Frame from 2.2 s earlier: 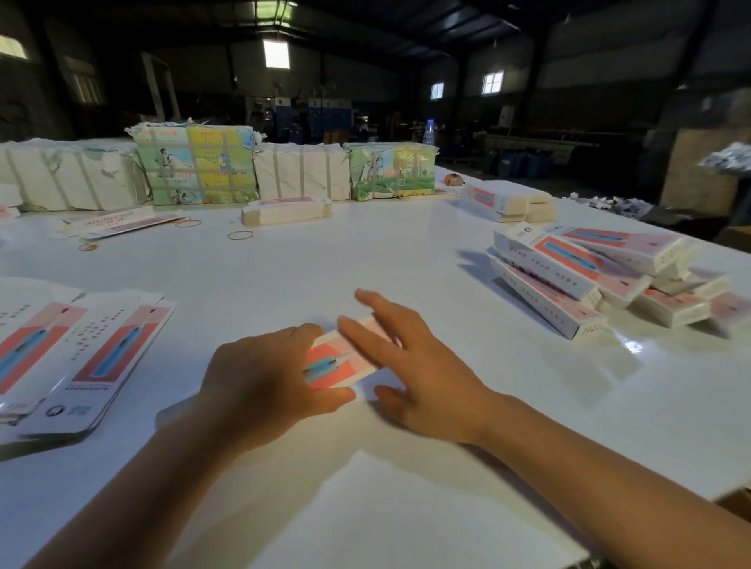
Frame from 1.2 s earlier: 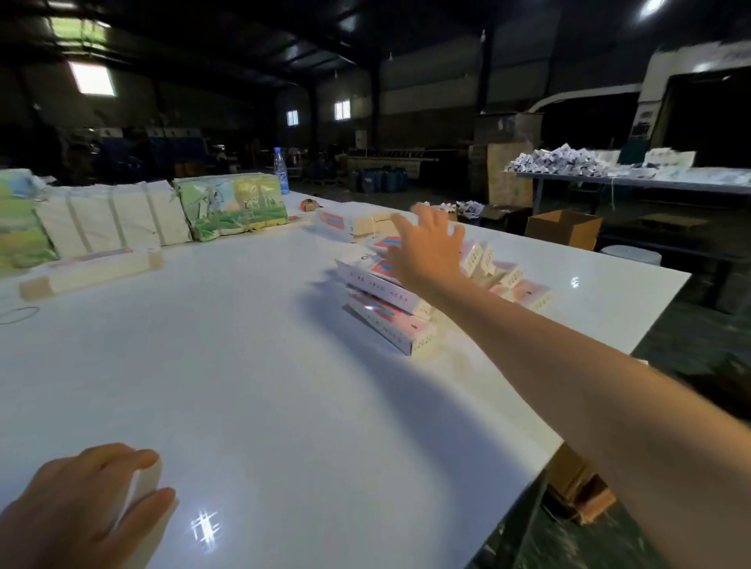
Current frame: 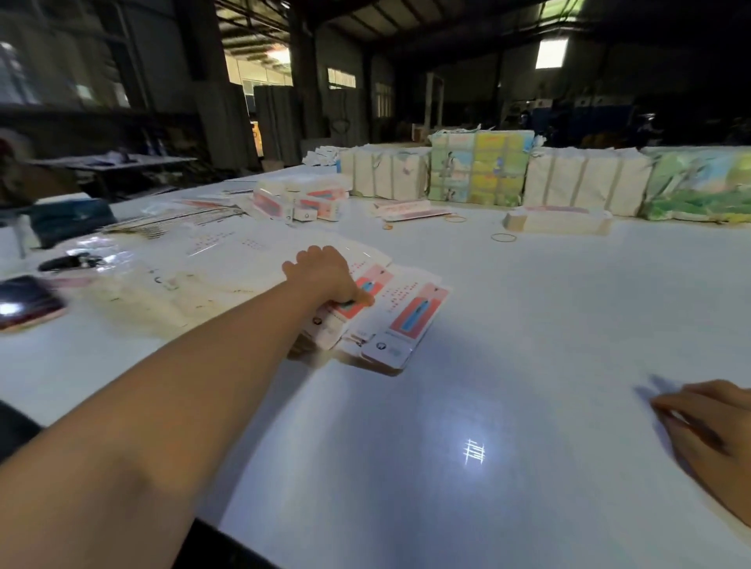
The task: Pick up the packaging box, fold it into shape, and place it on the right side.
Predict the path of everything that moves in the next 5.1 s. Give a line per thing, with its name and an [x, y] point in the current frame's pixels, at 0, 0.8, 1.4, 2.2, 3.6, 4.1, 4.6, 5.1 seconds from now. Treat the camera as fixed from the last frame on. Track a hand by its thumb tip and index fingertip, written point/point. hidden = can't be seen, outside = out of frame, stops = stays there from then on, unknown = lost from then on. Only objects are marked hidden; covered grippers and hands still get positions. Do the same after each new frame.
pink and white toothbrush box: [405, 314] [618, 401] [594, 373] [616, 388] [627, 383] [643, 380] [629, 375] [630, 378]
left hand: [378, 300]/[328, 260] [663, 370]/[638, 384] [675, 443]/[649, 335] [701, 454]/[669, 374] [684, 433]/[651, 362] [725, 439]/[660, 369] [708, 409]/[652, 330] [717, 419]/[650, 342]
right hand: [658, 423]/[639, 418] outside [736, 404]/[723, 376] [732, 436]/[716, 423] outside/[749, 365] [750, 375]/outside outside outside

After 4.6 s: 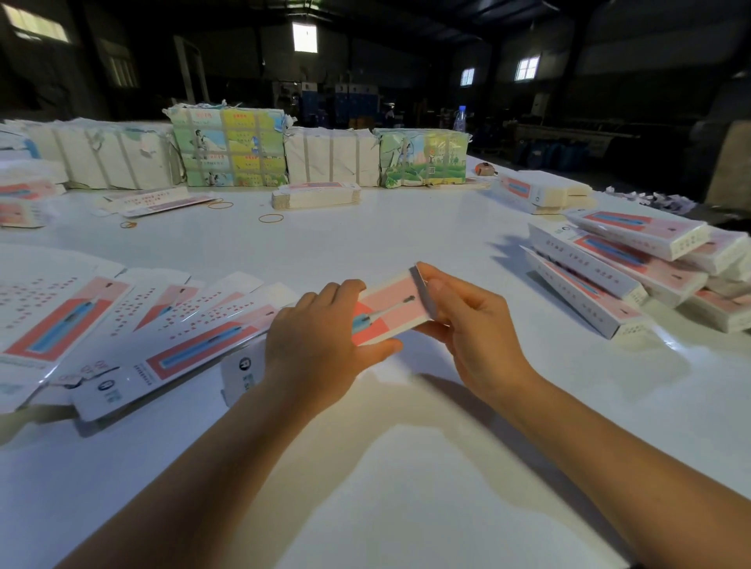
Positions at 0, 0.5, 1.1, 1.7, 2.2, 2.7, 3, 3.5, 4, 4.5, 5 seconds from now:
pink and white toothbrush box: [346, 326] [346, 328] [342, 330] [338, 335] [698, 171] [697, 227] stops
pink and white toothbrush box: [188, 350] [188, 350] [188, 350] [188, 350] [188, 350] [188, 350] [188, 350] [185, 355] [178, 331] [341, 340] [338, 331]
left hand: [399, 333]/[362, 282] [400, 340]/[361, 293] [402, 322]/[357, 300] [384, 368]/[356, 294] unknown
right hand: [430, 273]/[410, 265] [433, 286]/[404, 286] [393, 320]/[398, 271] [398, 350]/[382, 297] [730, 196]/[737, 191] [596, 158]/[589, 140] [433, 330]/[434, 338] [429, 340]/[433, 356] [433, 335]/[425, 328] [434, 324]/[422, 309] [451, 295]/[458, 302]

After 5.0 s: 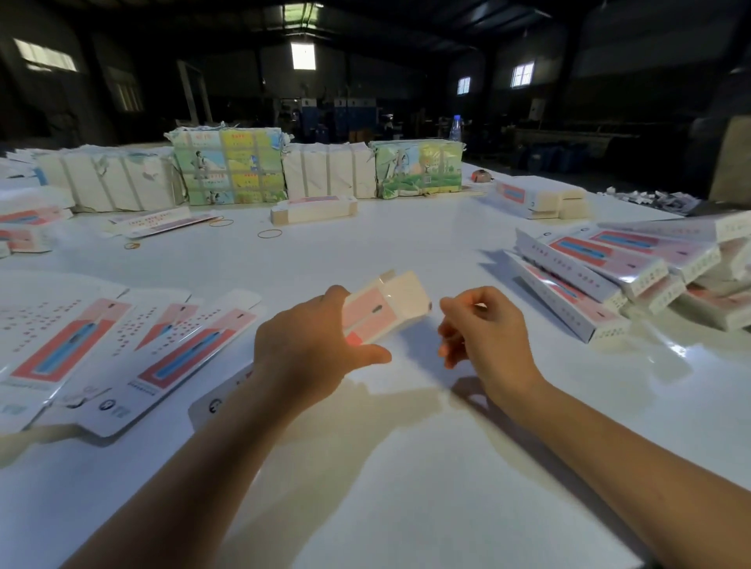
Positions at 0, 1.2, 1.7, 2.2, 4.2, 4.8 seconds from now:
pink and white toothbrush box: [323, 346] [344, 363] [330, 365] [333, 367] [632, 240] [632, 240]
pink and white toothbrush box: [178, 358] [178, 358] [178, 358] [178, 358] [178, 358] [155, 365]
left hand: [390, 343]/[351, 309] [425, 355]/[379, 326] [413, 346]/[370, 310] [418, 346]/[367, 336] [415, 378]/[414, 359] [215, 341]/[166, 318]
right hand: [440, 305]/[448, 311] [404, 335]/[400, 307] [413, 313]/[388, 307] [427, 320]/[395, 301] [437, 352]/[435, 354] [437, 358]/[431, 353]

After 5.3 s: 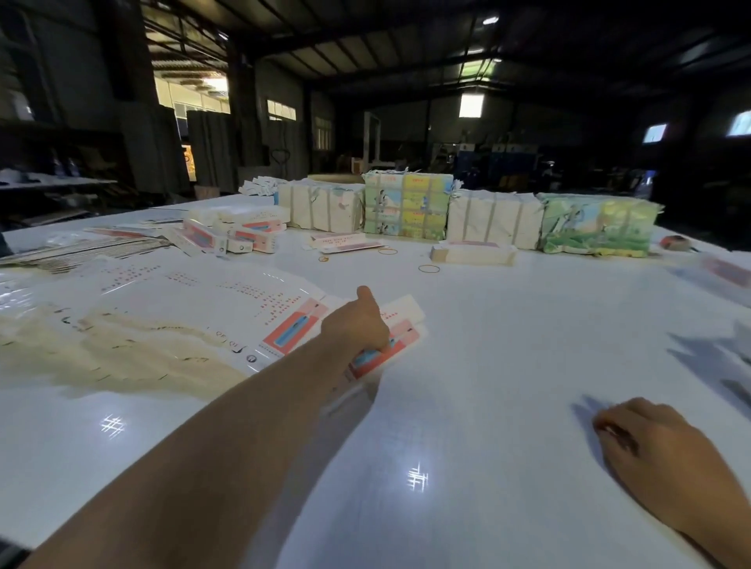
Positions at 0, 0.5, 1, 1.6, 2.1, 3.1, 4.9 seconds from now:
pink and white toothbrush box: [378, 346] [544, 427] [534, 415] [519, 399] [522, 416] [535, 417] [543, 397]
left hand: [388, 345]/[367, 305] [590, 452]/[550, 385] [587, 457]/[560, 359] [572, 419]/[535, 366] [602, 443]/[559, 382] [606, 432]/[555, 388] [588, 440]/[544, 373]
right hand: [615, 456]/[602, 446] [638, 429]/[614, 417] [621, 423]/[608, 400] [644, 402]/[630, 402] [613, 409]/[615, 375] [628, 385]/[588, 397] [589, 433]/[578, 379]

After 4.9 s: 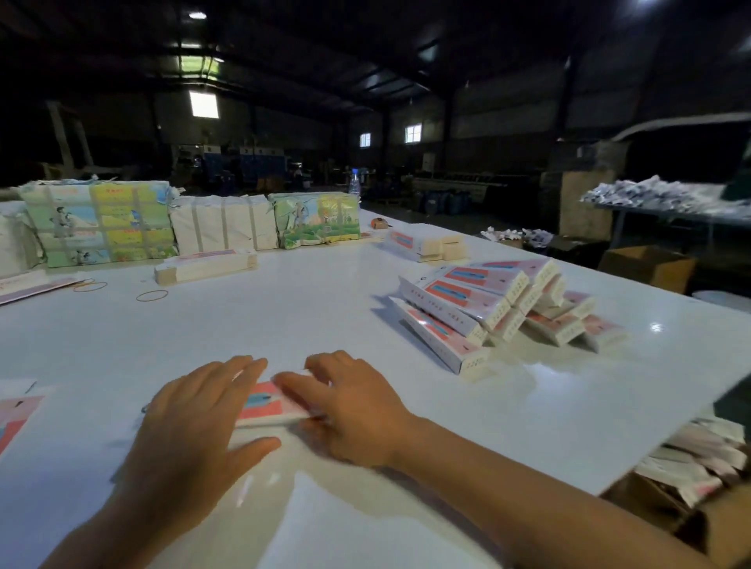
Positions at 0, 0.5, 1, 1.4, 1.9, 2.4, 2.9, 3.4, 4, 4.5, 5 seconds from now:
pink and white toothbrush box: [249, 402] [495, 235] [506, 262] stops
pink and white toothbrush box: outside outside outside outside [22, 466] [121, 450] [215, 435] [195, 437] [181, 435] [174, 450] [179, 455]
right hand: [297, 414]/[279, 369] [512, 246]/[510, 234] [398, 241]/[391, 220] [324, 403]/[323, 406] unknown

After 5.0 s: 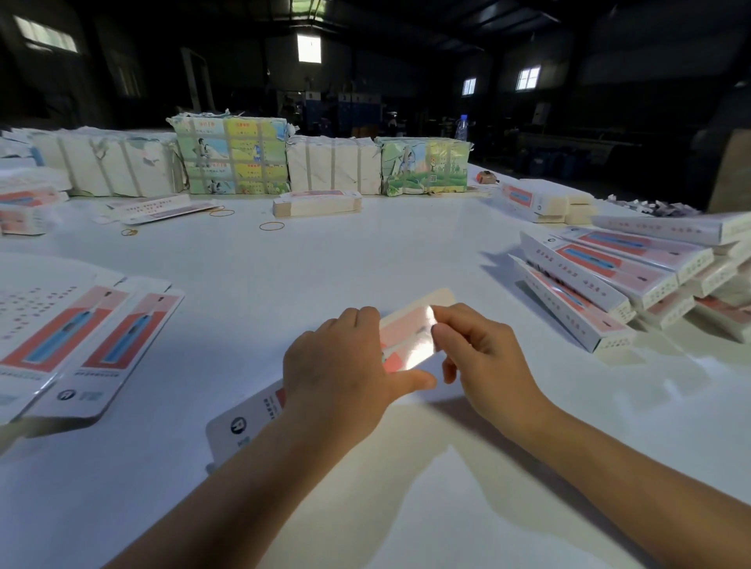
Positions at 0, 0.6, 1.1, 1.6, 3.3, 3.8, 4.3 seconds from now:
pink and white toothbrush box: [340, 373] [331, 371] [331, 370] [331, 367] [726, 199] hidden hidden
left hand: [434, 371]/[375, 324] [424, 350]/[366, 337] [423, 361]/[371, 309] [408, 341]/[361, 316] [423, 399]/[408, 381] [300, 310]/[288, 298] [118, 340]/[15, 314]
right hand: [432, 327]/[408, 323] [409, 332]/[397, 325] [428, 307]/[404, 308] [405, 340]/[396, 332] [478, 283]/[469, 290] [446, 357]/[442, 361] unknown

